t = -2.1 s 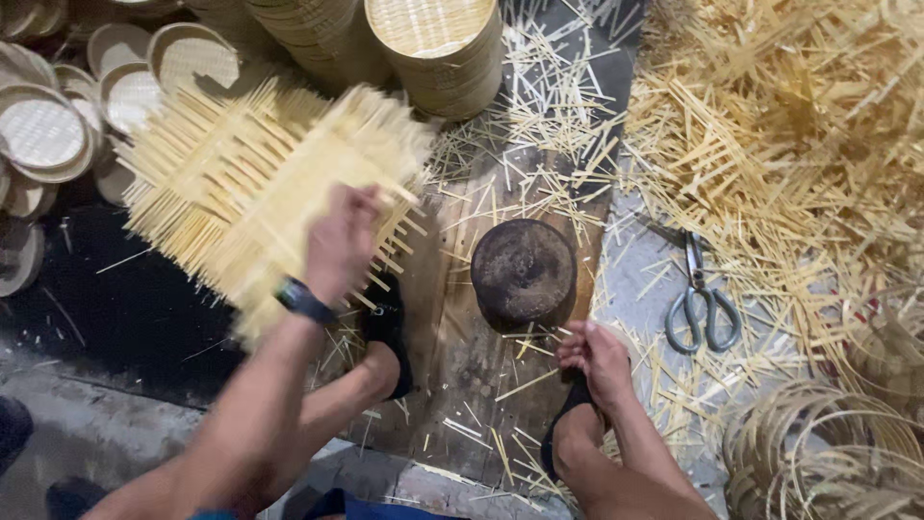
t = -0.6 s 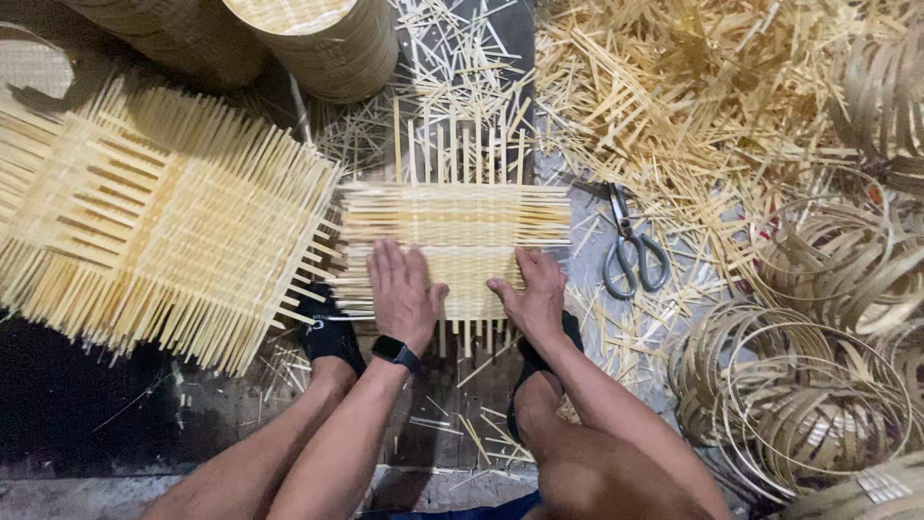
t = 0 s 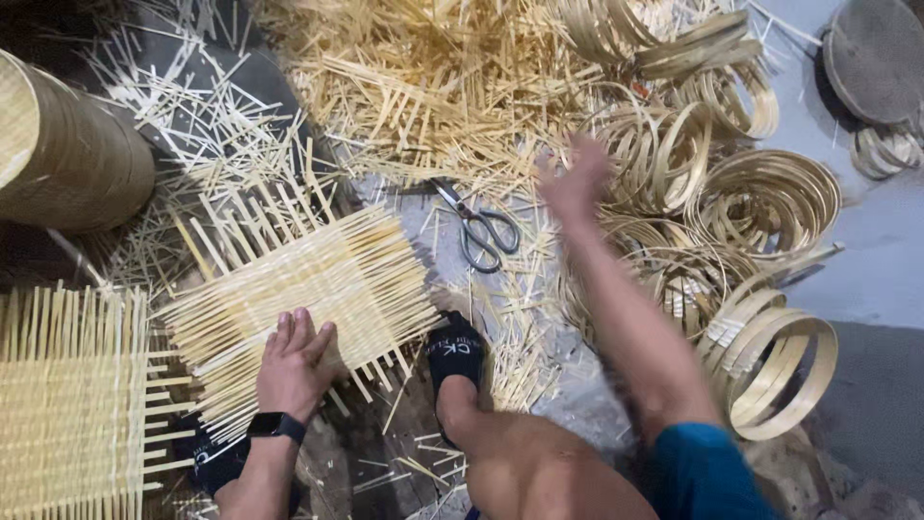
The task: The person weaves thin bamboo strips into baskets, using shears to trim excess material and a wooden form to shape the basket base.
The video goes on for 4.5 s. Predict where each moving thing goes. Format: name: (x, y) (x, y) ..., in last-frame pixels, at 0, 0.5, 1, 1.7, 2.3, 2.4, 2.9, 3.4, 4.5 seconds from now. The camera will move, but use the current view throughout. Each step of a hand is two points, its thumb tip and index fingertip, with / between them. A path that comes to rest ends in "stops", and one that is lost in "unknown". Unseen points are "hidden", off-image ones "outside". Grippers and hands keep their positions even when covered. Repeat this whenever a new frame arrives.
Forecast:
thin bamboo hoop: hidden hidden (394, 402) (270, 349) (292, 359) (282, 342) (320, 318) stops
left hand: (337, 368)/(330, 324) (343, 301)/(313, 272) (274, 345)/(325, 339) (123, 360)/(169, 354) (175, 331)/(193, 354) (163, 335)/(199, 339) (267, 339)/(256, 334) (263, 331)/(255, 326) (281, 272)/(286, 265)
right hand: (542, 162)/(574, 140) (612, 113)/(607, 122) (304, 356)/(288, 337) (322, 251)/(308, 273) (334, 285)/(335, 306) (339, 291)/(340, 292) (365, 286)/(369, 274) (369, 280)/(376, 270) (312, 389)/(282, 350)

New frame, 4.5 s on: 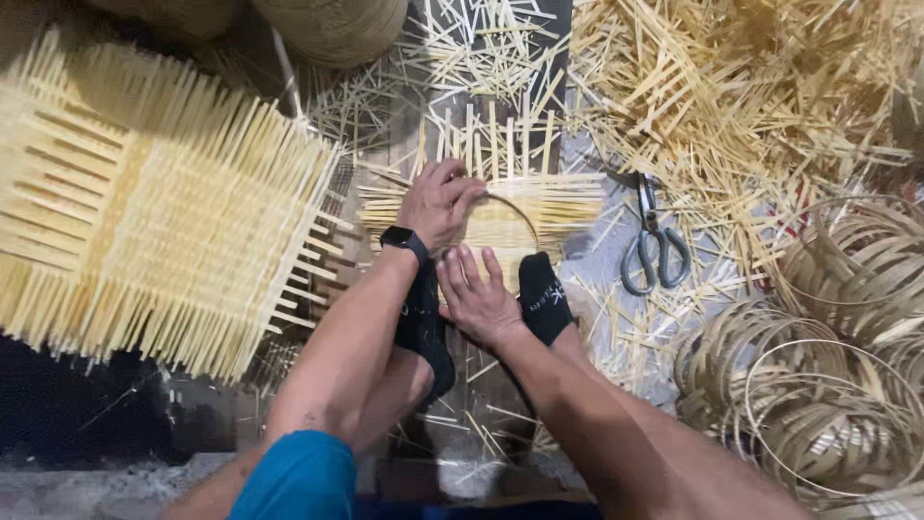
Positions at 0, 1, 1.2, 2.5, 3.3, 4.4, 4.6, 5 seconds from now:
woven bamboo mat: (484, 224) (478, 240) (522, 214) (483, 254) (493, 243) stops
metal shears: (650, 231) (650, 231) (650, 231) (582, 278) (578, 248) (552, 230) (557, 236) (568, 236)
thin bamboo hoop: (484, 243) (474, 238) (513, 217) hidden hidden hidden hidden hidden
left hand: (474, 191)/(477, 186) (489, 200)/(476, 172) (505, 218)/(502, 197) (516, 271)/(487, 233) (510, 281)/(499, 239) (498, 290)/(502, 225) (482, 298)/(502, 235) (513, 278)/(476, 224)
right hand: (437, 307)/(437, 260) (673, 181)/(674, 198) (747, 231)/(743, 258) (581, 295)/(601, 274) (579, 261)/(594, 244) (577, 240)/(595, 240) (576, 248)/(605, 250) (576, 242)/(604, 229)

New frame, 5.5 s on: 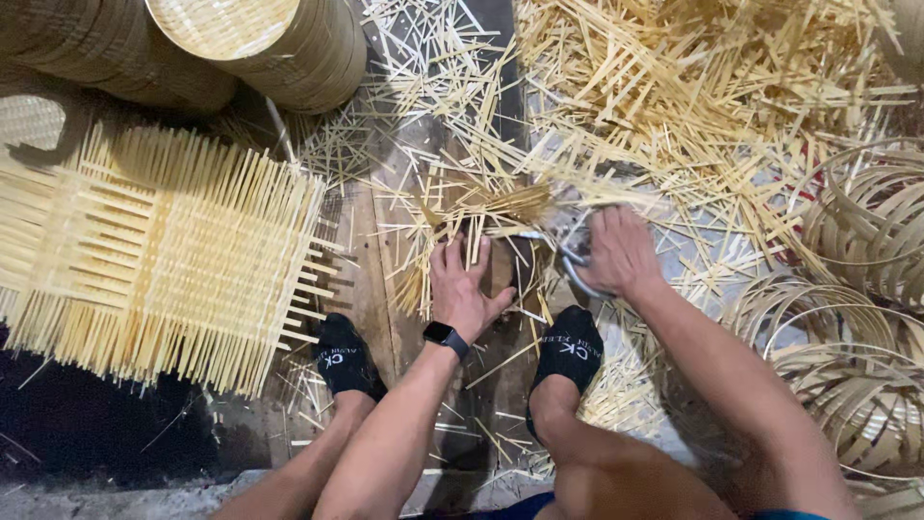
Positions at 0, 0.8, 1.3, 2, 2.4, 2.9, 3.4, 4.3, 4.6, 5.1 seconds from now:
woven bamboo mat: (479, 248) (484, 255) (479, 252) (479, 265) (474, 273) (473, 274) (472, 258) (470, 265) (495, 273) (496, 272)
round dark wooden form: (484, 263) (496, 270) (476, 259) (473, 272) (473, 274) (472, 270) (494, 259) (494, 259) (494, 259) (501, 271)
metal shears: (557, 243) (551, 237) (551, 232) (564, 241) (557, 239) (561, 240) (715, 295) (646, 189) stops
thin bamboo hoop: hidden hidden hidden hidden (474, 273) (473, 274) (472, 258) (470, 265) (495, 273) (496, 272)
left hand: (508, 297)/(485, 243) (487, 312)/(505, 257) (514, 272)/(429, 244) (494, 292)/(467, 238) (492, 308)/(493, 249) (489, 308)/(501, 255) (520, 333)/(488, 288) (453, 206)/(441, 207) (498, 214)/(488, 214) (448, 263)/(440, 260)
right hand: (569, 261)/(600, 229) (572, 253)/(605, 232) (576, 250)/(581, 225) (589, 250)/(599, 233) (573, 250)/(592, 232) (589, 254)/(603, 244) (703, 315)/(721, 315) (595, 239)/(596, 223) (538, 253)/(543, 259) (548, 282)/(550, 287)

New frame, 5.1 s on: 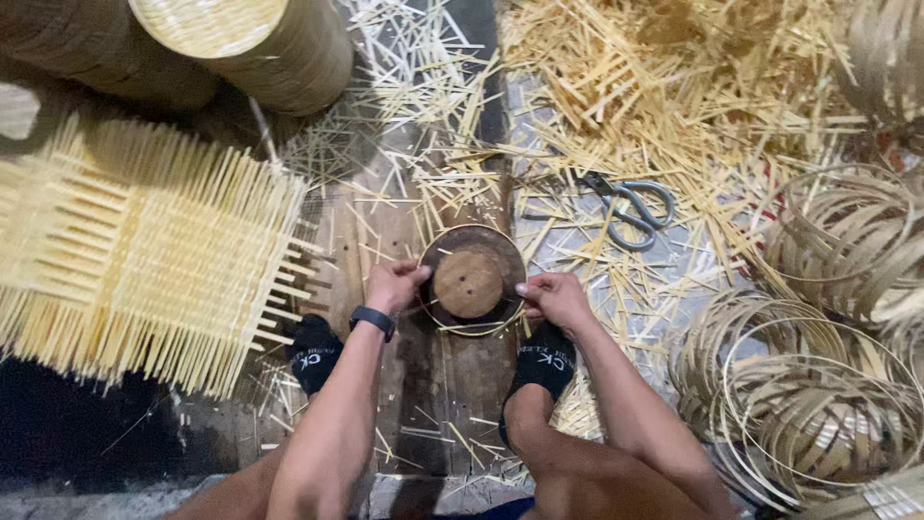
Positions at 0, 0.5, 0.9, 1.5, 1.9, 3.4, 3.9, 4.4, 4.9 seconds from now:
woven bamboo mat: (471, 279) (468, 268) (463, 261) (481, 257) (468, 253) outside outside stops
woven bamboo mat: (188, 260) (188, 260) (188, 260) (188, 260) (188, 260) (188, 260) (188, 260) (169, 270) (184, 253)
round dark wooden form: (471, 279) (462, 275) (462, 271) (481, 294) (472, 284) (554, 305) (447, 248) (457, 253) (457, 253)
thin bamboo hoop: (471, 279) (469, 268) (464, 260) (481, 256) (469, 251) outside outside stops
left hand: (424, 269)/(416, 265) (421, 285)/(426, 278) (437, 294)/(433, 284) (466, 273)/(464, 246) (428, 266)/(437, 257) (201, 69)/(225, 54) (248, 250)/(184, 190) (265, 311)/(245, 269) (275, 274)/(233, 241)
right hand: (521, 290)/(524, 295) (515, 297)/(517, 306) (511, 286)/(506, 295) (463, 307)/(504, 269) (482, 310)/(503, 271) (580, 318)/(579, 282) (479, 263)/(470, 251) (496, 292)/(489, 307) (525, 299)/(515, 303)

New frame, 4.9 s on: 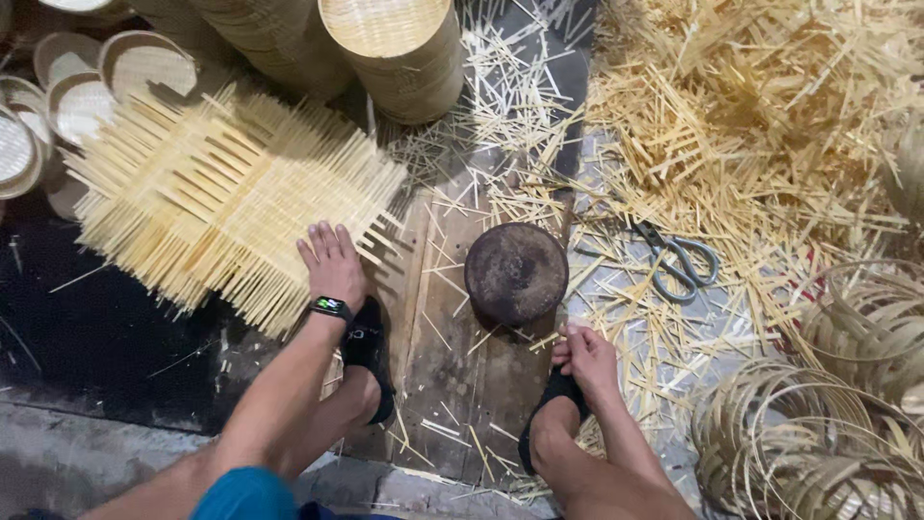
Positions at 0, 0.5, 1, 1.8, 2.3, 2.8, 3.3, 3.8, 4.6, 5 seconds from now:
woven bamboo mat: (296, 217) (516, 286) (524, 273) (526, 269) (529, 256) stops
thin bamboo hoop: hidden hidden hidden hidden hidden hidden (774, 303) (705, 328) (592, 297) (532, 258)
left hand: (360, 254)/(336, 217) (483, 350)/(525, 325) (494, 292)/(481, 257) (497, 291)/(485, 261) (518, 319)/(537, 284) (551, 315)/(554, 269) (654, 265)/(675, 263) (621, 235)/(627, 266) (514, 230)/(517, 268) (480, 235)/(475, 229)
right hand: (573, 328)/(560, 331) (625, 295)/(595, 303) (648, 292)/(645, 295) (562, 300)/(586, 279) (586, 305)/(609, 286) outside (818, 258)/(824, 263) (847, 245)/(819, 288) (695, 233)/(659, 256) (590, 259)/(597, 252)

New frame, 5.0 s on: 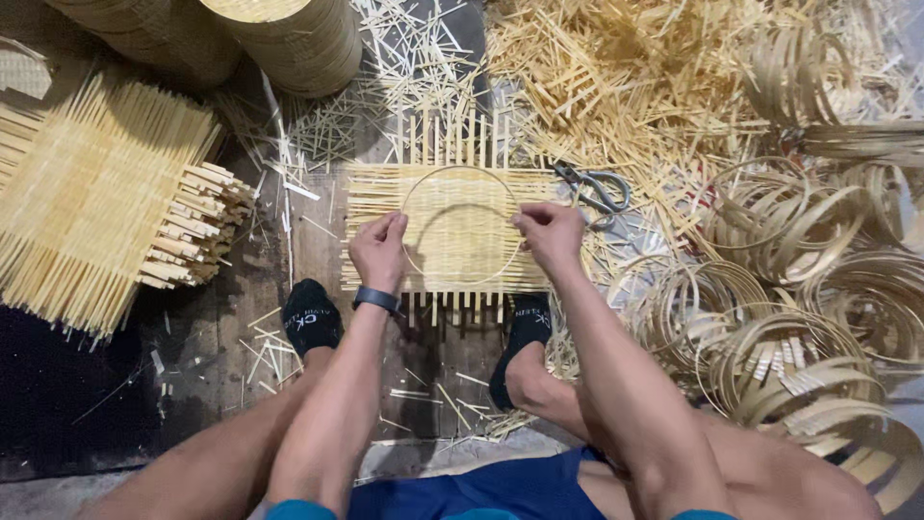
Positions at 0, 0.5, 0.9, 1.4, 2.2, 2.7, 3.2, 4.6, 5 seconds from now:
woven bamboo mat: (455, 225) (455, 225) (455, 225) (455, 225) (474, 213) (458, 236) (465, 204) (460, 219) (460, 224)
thin bamboo hoop: (461, 227) (453, 236) (457, 235) (455, 234) (472, 228) (458, 237) (466, 203) hidden hidden
left hand: (403, 213)/(398, 208) (404, 231)/(396, 226) (404, 231)/(396, 228) (404, 240)/(395, 236) (461, 185)/(461, 184) (451, 174)/(451, 182) (476, 181)/(457, 155) (486, 248)/(471, 189) (489, 263)/(454, 196)
right hand: (516, 217)/(521, 210) (506, 228)/(510, 223) (510, 227)/(514, 223) (505, 229)/(511, 223) (440, 282)/(437, 241) (476, 184)/(474, 192) (620, 196)/(624, 192) (588, 234)/(608, 213) (591, 223)/(619, 190)

